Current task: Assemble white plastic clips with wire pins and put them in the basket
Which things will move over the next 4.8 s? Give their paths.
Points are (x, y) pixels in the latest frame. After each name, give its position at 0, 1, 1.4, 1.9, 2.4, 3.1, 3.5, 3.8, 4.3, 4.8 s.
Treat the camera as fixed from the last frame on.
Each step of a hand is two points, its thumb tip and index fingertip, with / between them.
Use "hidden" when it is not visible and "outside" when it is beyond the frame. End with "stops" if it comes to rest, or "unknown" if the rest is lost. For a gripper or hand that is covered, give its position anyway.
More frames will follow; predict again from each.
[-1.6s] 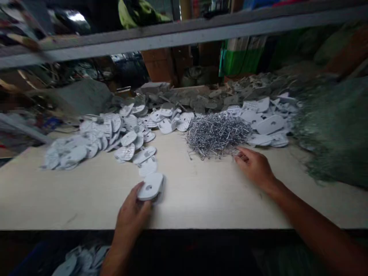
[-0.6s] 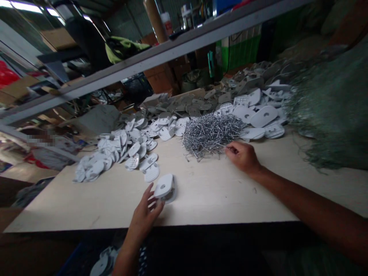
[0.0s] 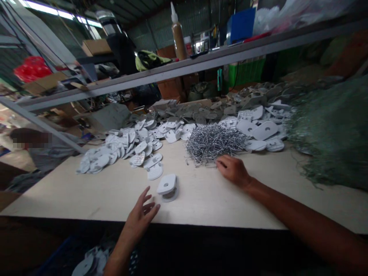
bent wire spring pin: (217, 161) (216, 168) (216, 171) (215, 178) (180, 206) (166, 210) stops
left hand: (159, 202)/(149, 188) (151, 215)/(147, 200) (155, 226)/(158, 209) (161, 227)/(168, 212) (177, 212)/(181, 212) (161, 207)/(164, 212) (162, 206)/(164, 211) (162, 208)/(164, 211) (163, 205)/(166, 199) (163, 204)/(160, 187)

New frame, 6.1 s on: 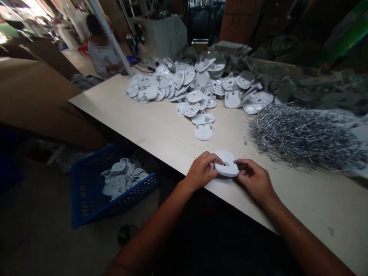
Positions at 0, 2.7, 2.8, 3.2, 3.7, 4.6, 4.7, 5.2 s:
ribbed white plastic clip base: hidden (180, 117) (183, 122) (198, 144) (202, 156) (202, 157) (202, 157) (212, 169)
smooth white plastic clip top: hidden hidden hidden (367, 171) (367, 171) outside (363, 178) outside
left hand: (218, 172)/(222, 165) (172, 110)/(177, 106) unknown
right hand: (235, 173)/(234, 163) (280, 227)/(277, 202) (280, 227)/(279, 204) (275, 226)/(278, 198) outside outside outside (367, 231)/outside

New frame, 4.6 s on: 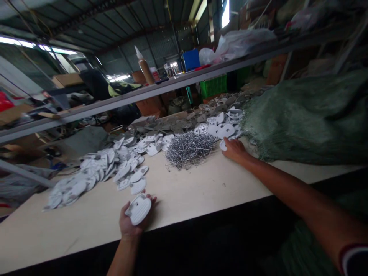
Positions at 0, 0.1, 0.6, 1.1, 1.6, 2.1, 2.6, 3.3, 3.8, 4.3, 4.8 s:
ribbed white plastic clip base: (139, 209) (139, 209) (145, 215) (168, 249) (165, 241) (155, 225) (149, 211) (148, 200) (153, 201) (154, 201) (163, 200)
smooth white plastic clip top: (224, 145) (220, 149) (230, 165) (223, 180) (190, 228) (175, 215) (165, 207) (158, 193) (156, 196) (157, 197) (164, 193)
left hand: (130, 205)/(142, 191) (131, 204)/(143, 190) (135, 207)/(148, 193) (158, 218)/(174, 209) (158, 215)/(173, 205) (153, 208)/(167, 199) (151, 201)/(161, 194) (154, 196)/(151, 190) (150, 208)/(147, 195) (150, 207)/(147, 195) (161, 206)/(159, 189)
right hand: (225, 151)/(224, 140) (224, 155)/(218, 143) (229, 174)/(227, 152) (220, 190)/(219, 169) (187, 246)/(185, 207) (171, 242)/(175, 197) (164, 232)/(166, 191) (168, 196)/(159, 181) (203, 147)/(204, 139) (196, 157)/(199, 154) (195, 157)/(200, 155)

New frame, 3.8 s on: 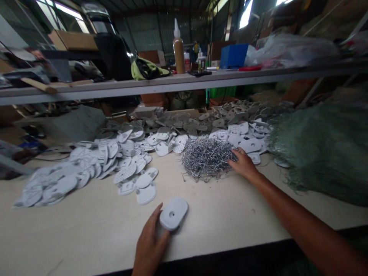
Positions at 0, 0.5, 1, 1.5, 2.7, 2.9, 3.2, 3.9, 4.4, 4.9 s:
ribbed white plastic clip base: (173, 220) (173, 220) (187, 221) (192, 220) stops
smooth white plastic clip top: (174, 212) (175, 213) (186, 211) (190, 208) stops
left hand: (167, 226)/(160, 207) (165, 225)/(160, 206) (181, 227)/(176, 202) (175, 225)/(172, 206) (171, 225)/(173, 215) stops
right hand: (229, 159)/(231, 150) (226, 172)/(227, 167) (226, 172)/(229, 169) (227, 170)/(230, 167) (227, 161)/(230, 160) (228, 163)/(231, 160) (240, 163)/(242, 158) (240, 160)/(243, 161) (239, 146)/(240, 146) (212, 171)/(212, 169)

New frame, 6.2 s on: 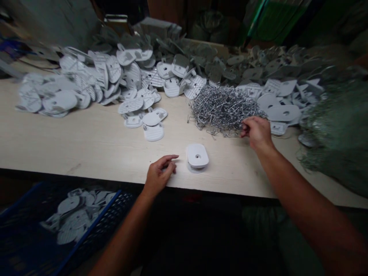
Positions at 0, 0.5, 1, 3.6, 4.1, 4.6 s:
left hand: (174, 163)/(177, 157) (174, 163)/(177, 158) (175, 163)/(177, 158) (175, 170)/(179, 162) (175, 170)/(180, 161) (173, 165)/(177, 160)
right hand: (248, 118)/(250, 120) (248, 127)/(250, 128) (248, 120)/(249, 122) unknown

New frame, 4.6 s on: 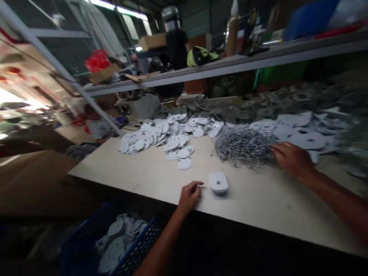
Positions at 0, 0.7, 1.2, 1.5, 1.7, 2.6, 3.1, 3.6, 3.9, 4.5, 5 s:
bent wire spring pin: hidden (273, 160) (278, 165) (267, 176) (270, 177) (291, 180) (256, 206) (232, 219) (229, 218) (226, 207) (226, 207)
left hand: (202, 188)/(205, 185) (194, 182)/(194, 179) (191, 183)/(192, 180) (191, 185)/(191, 180) (191, 186)/(192, 178) (192, 184)/(190, 175) (235, 218)/(237, 212) (229, 221)/(229, 226) (225, 216)/(223, 218) (223, 205)/(222, 210) (222, 204)/(220, 195)

